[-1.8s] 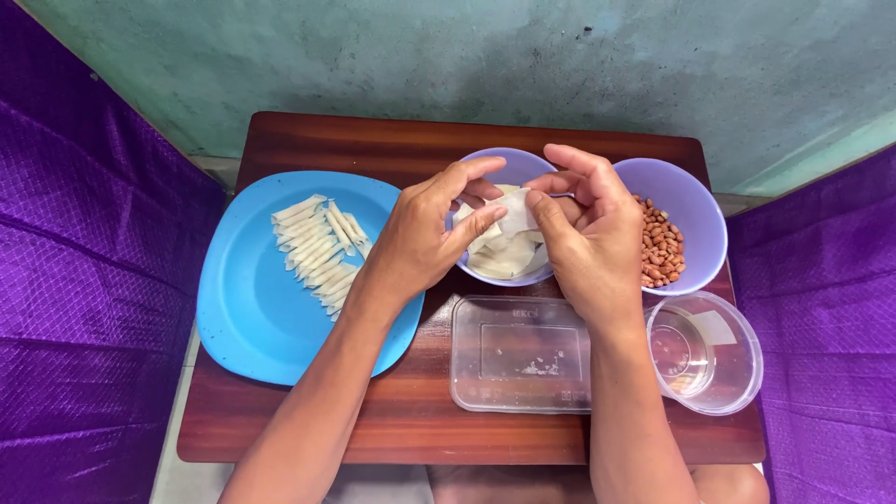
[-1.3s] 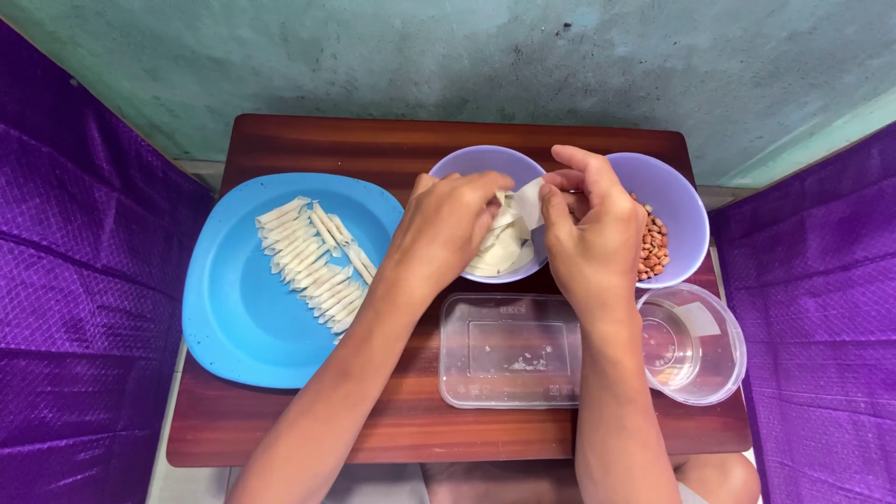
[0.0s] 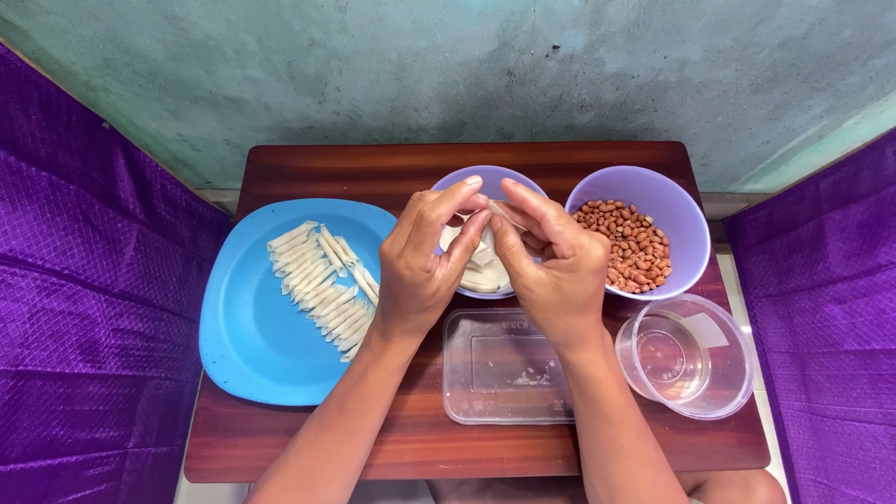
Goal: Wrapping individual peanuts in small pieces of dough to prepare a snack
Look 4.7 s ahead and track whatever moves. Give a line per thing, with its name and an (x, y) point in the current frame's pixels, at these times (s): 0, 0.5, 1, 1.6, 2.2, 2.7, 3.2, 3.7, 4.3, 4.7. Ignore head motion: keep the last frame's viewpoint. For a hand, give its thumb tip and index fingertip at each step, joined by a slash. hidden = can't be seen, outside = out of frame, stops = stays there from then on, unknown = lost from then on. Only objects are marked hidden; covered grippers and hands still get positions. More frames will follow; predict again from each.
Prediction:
small square dough wrapper: (493, 209) (494, 209) (507, 243) (504, 241) (508, 230) (504, 224) (523, 218) (506, 231) (497, 232) (538, 345)
left hand: (488, 209)/(481, 178) (487, 214)/(484, 183) (501, 224)/(509, 197) (496, 225)/(508, 198) (491, 225)/(513, 208) (481, 232)/(499, 234) (475, 232)/(497, 243) (467, 219)/(484, 214) (487, 216)/(491, 195) (523, 235)/(526, 215)
right hand: (497, 223)/(509, 179) (496, 223)/(509, 175) (519, 216)/(533, 174) (513, 222)/(534, 172) (529, 210)/(549, 171) (538, 207)/(555, 176) (554, 200)/(569, 177) (525, 212)/(530, 170) (513, 234)/(532, 181) (560, 349)/(570, 306)

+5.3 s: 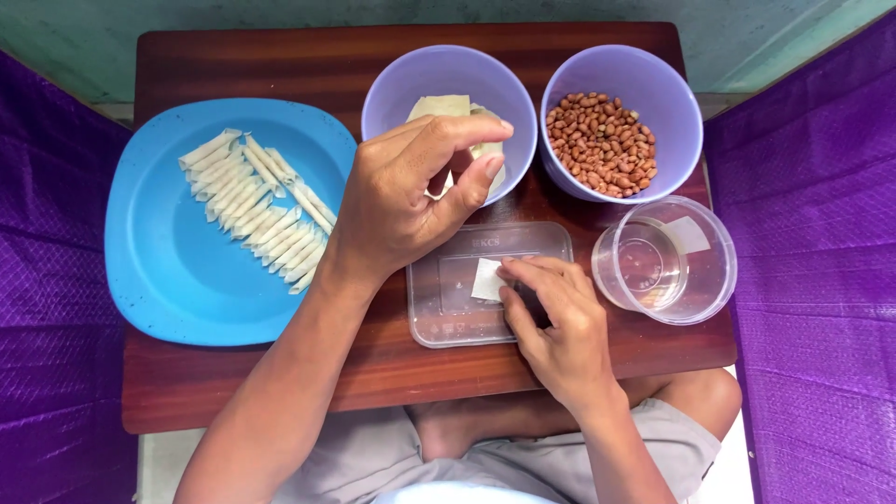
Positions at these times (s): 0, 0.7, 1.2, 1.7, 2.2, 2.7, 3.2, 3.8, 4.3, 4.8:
left hand: (496, 162)/(502, 135) (516, 183)/(523, 153) (524, 195)/(522, 189) (530, 189)/(528, 187) (526, 190)/(529, 185) (525, 190)/(529, 182) (527, 189)/(530, 185) (523, 191)/(526, 186) stops
right hand: (505, 299)/(506, 263) (507, 294)/(508, 252) (524, 316)/(528, 307) (548, 164)/(538, 122) (605, 103)/(587, 97) (593, 153)/(583, 145) (608, 134)/(596, 132) (592, 127)/(583, 135) (565, 147)/(562, 140) (589, 126)/(579, 120)

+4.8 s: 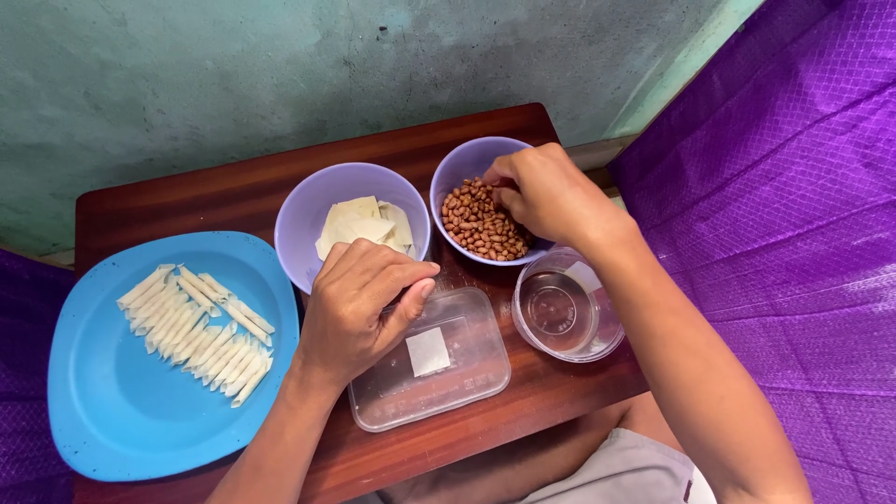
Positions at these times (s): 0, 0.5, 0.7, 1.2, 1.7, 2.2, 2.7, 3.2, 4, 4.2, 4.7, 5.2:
small square dough wrapper: (428, 351) (428, 351) (428, 351) (440, 350) (436, 362) (432, 372) (432, 372) (432, 372) (432, 372) (432, 372) (430, 361) (428, 360)
pinch of peanuts: hidden (469, 188) (483, 264) (472, 319) (462, 366) (459, 370) (459, 374) (460, 376) (463, 379) (452, 361) hidden hidden
left hand: (431, 278)/(437, 272) (424, 279)/(434, 273) (437, 279)/(439, 270) (436, 368)/(438, 356) (434, 389)/(432, 375) (393, 243)/(384, 229) (386, 234)/(381, 238) (376, 224)/(379, 225) (383, 270)/(392, 230) (408, 300)/(413, 280) (422, 388)/(426, 383) (417, 385)/(423, 379)
right hand: (501, 196)/(493, 192) (480, 190)/(479, 193) (496, 276)/(490, 265) (469, 373)/(461, 361) (468, 363)/(459, 362) (469, 363)/(459, 354) (467, 365)/(456, 356) (467, 368)/(457, 358) (471, 361)/(457, 357) (455, 361)/(450, 346) (440, 381)/(431, 383) (441, 381)/(430, 379)

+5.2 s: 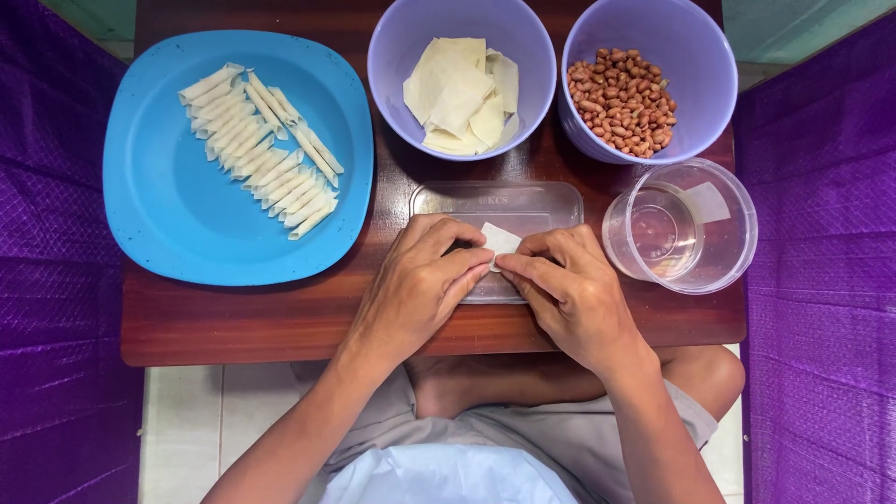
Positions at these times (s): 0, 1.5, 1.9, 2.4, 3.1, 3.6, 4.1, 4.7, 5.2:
left hand: (486, 265)/(491, 261) (490, 273)/(487, 264) (491, 268)/(486, 264) (492, 267)/(490, 263) (490, 263)/(492, 257) (488, 262)/(490, 254) (489, 260)/(490, 254) (488, 260)/(489, 244) (476, 246)/(477, 228)
right hand: (511, 267)/(500, 262) (498, 263)/(501, 263) (500, 261)/(499, 261) (506, 269)/(500, 264) (502, 253)/(501, 252) (502, 258)/(502, 253) (503, 254)/(501, 251) (501, 247)/(497, 240) (503, 243)/(496, 236)

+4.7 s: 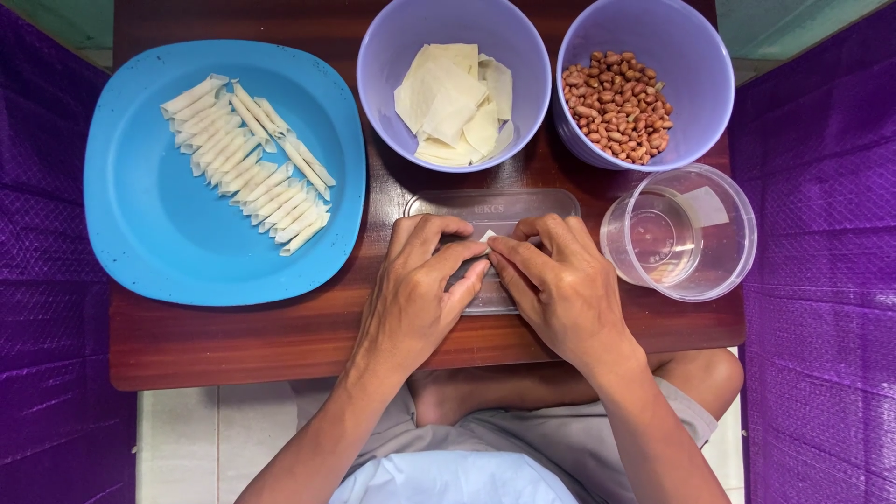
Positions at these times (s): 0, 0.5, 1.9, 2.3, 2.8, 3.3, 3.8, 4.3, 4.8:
small square dough wrapper: (487, 241) (483, 242) (593, 291) (601, 284) (611, 291) (607, 296) (611, 299) (595, 301) (544, 325)
left hand: (486, 265)/(485, 249) (473, 252)/(474, 234) (614, 309)/(621, 305) (623, 302)/(633, 306) (631, 311)/(636, 325) (629, 316)/(635, 312) (629, 319)/(638, 305) (617, 325)/(610, 307) (563, 362)/(557, 298)
right hand: (498, 252)/(493, 245) (500, 248)/(492, 241) (735, 264)/(688, 246) (739, 259)/(678, 246) (723, 342)/(654, 293) (669, 325)/(691, 288) (655, 319)/(712, 279) (636, 338)/(703, 273) (579, 355)/(610, 248)

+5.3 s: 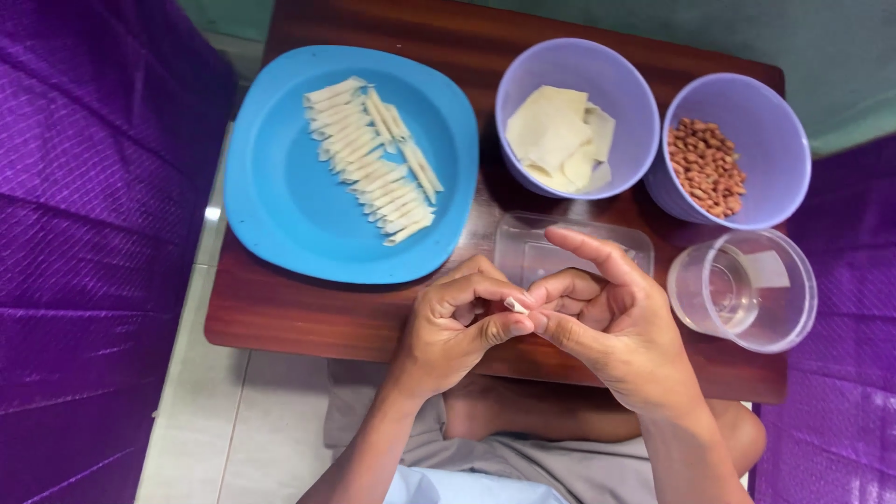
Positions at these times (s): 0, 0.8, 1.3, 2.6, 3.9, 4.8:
small square dough wrapper: (515, 305) (412, 142) (418, 149) stops
small square dough wrapper: hidden hidden hidden (586, 107) (599, 153) (603, 300)
left hand: (532, 326)/(528, 312) (341, 177)/(347, 159) (342, 175)/(348, 157) (553, 139)/(565, 126) (588, 166)/(585, 153) (554, 281)/(582, 263)
right hand: (543, 323)/(551, 234) (423, 154)/(418, 94) (439, 146)/(430, 87) (674, 145)/(669, 105) (682, 160)/(688, 125) (623, 305)/(638, 267)

